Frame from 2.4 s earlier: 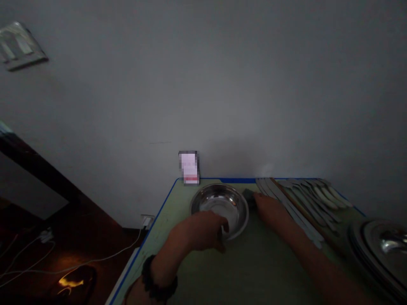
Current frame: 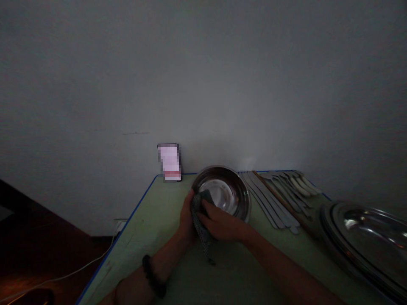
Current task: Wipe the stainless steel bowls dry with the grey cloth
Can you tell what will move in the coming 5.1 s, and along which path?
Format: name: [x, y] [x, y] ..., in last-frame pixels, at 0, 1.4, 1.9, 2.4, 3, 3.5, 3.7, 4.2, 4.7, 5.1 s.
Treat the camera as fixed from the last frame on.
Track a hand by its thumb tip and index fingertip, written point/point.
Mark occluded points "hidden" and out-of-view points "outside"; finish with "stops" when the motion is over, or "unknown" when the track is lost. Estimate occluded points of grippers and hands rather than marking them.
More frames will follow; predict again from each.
round stainless steel bowl: [221, 197] [232, 215] [225, 205] [229, 210] [223, 202] [224, 204] [220, 200] [230, 207] [226, 208] [215, 195]
grey cloth: [203, 219] [230, 192] [211, 210] [226, 191] [215, 203] [231, 199] [229, 197] [231, 191] [215, 194] [229, 189]
left hand: [192, 190]/[210, 192] [202, 192]/[212, 191] [197, 191]/[204, 188] [205, 194]/[209, 186] [204, 192]/[206, 187] [203, 194]/[206, 190] [199, 192]/[202, 186] [203, 192]/[212, 189] [197, 190]/[209, 189] [196, 192]/[197, 178]
right hand: [196, 214]/[193, 214] [226, 196]/[224, 191] [207, 222]/[202, 214] [230, 199]/[226, 189] [218, 212]/[212, 200] [212, 205]/[216, 203] [215, 207]/[222, 201] [211, 202]/[213, 185] [208, 214]/[200, 194] [229, 203]/[222, 186]

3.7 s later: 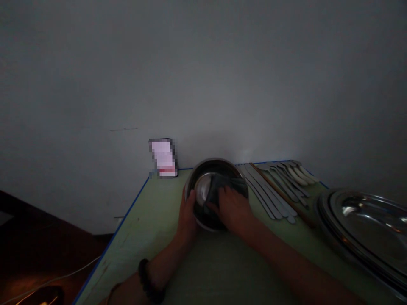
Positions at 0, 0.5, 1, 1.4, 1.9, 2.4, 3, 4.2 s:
round stainless steel bowl: [216, 194] [225, 201] [222, 202] [209, 190] [209, 186] [200, 184] stops
grey cloth: [225, 191] [226, 185] [210, 189] [225, 183] [196, 207] [216, 194] stops
left hand: [193, 188]/[196, 181] [197, 187]/[207, 184] [191, 186]/[204, 184] [189, 188]/[191, 174] [185, 190]/[191, 178] [179, 185]/[181, 173] [180, 184]/[182, 173] [180, 183]/[185, 176]
right hand: [210, 202]/[218, 195] [206, 197]/[208, 180] [204, 210]/[195, 190] [225, 197]/[218, 180] [192, 211]/[184, 210] [207, 208]/[205, 193] [207, 206]/[209, 190] [208, 205]/[209, 191]

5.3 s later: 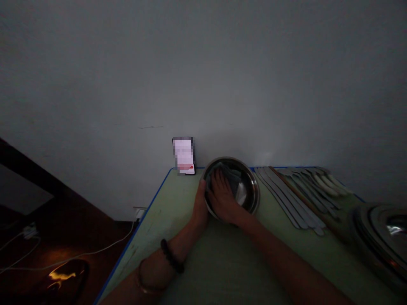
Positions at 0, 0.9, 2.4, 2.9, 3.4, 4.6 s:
round stainless steel bowl: [231, 189] [230, 187] [240, 202] [242, 202] [253, 223] [221, 169]
grey cloth: [226, 183] [224, 202] [226, 195] [227, 200] [235, 181] [246, 167]
left hand: [203, 179]/[211, 174] [204, 181]/[212, 176] [213, 179]/[225, 182] [215, 181]/[227, 183] [228, 198]/[231, 183] [224, 194]/[223, 187]
right hand: [208, 189]/[210, 171] [227, 220]/[220, 204] [225, 188]/[226, 179] [228, 187]/[224, 180] [238, 181]/[234, 167] [247, 165]/[248, 166]

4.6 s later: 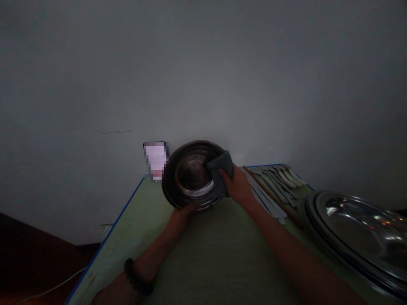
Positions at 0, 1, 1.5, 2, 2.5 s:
round stainless steel bowl: [195, 175] [215, 193] [201, 184] [207, 184] [207, 185]
grey cloth: [220, 171] [227, 162] [222, 181] [225, 179] [232, 178]
left hand: [199, 200]/[199, 194] [210, 222]/[209, 197] [189, 194]/[192, 184] [196, 197]/[184, 176] [194, 194]/[193, 196]
right hand: [220, 169]/[222, 170] [227, 166]/[228, 165] [225, 177]/[225, 178] [227, 177]/[227, 178] [234, 176]/[233, 173]

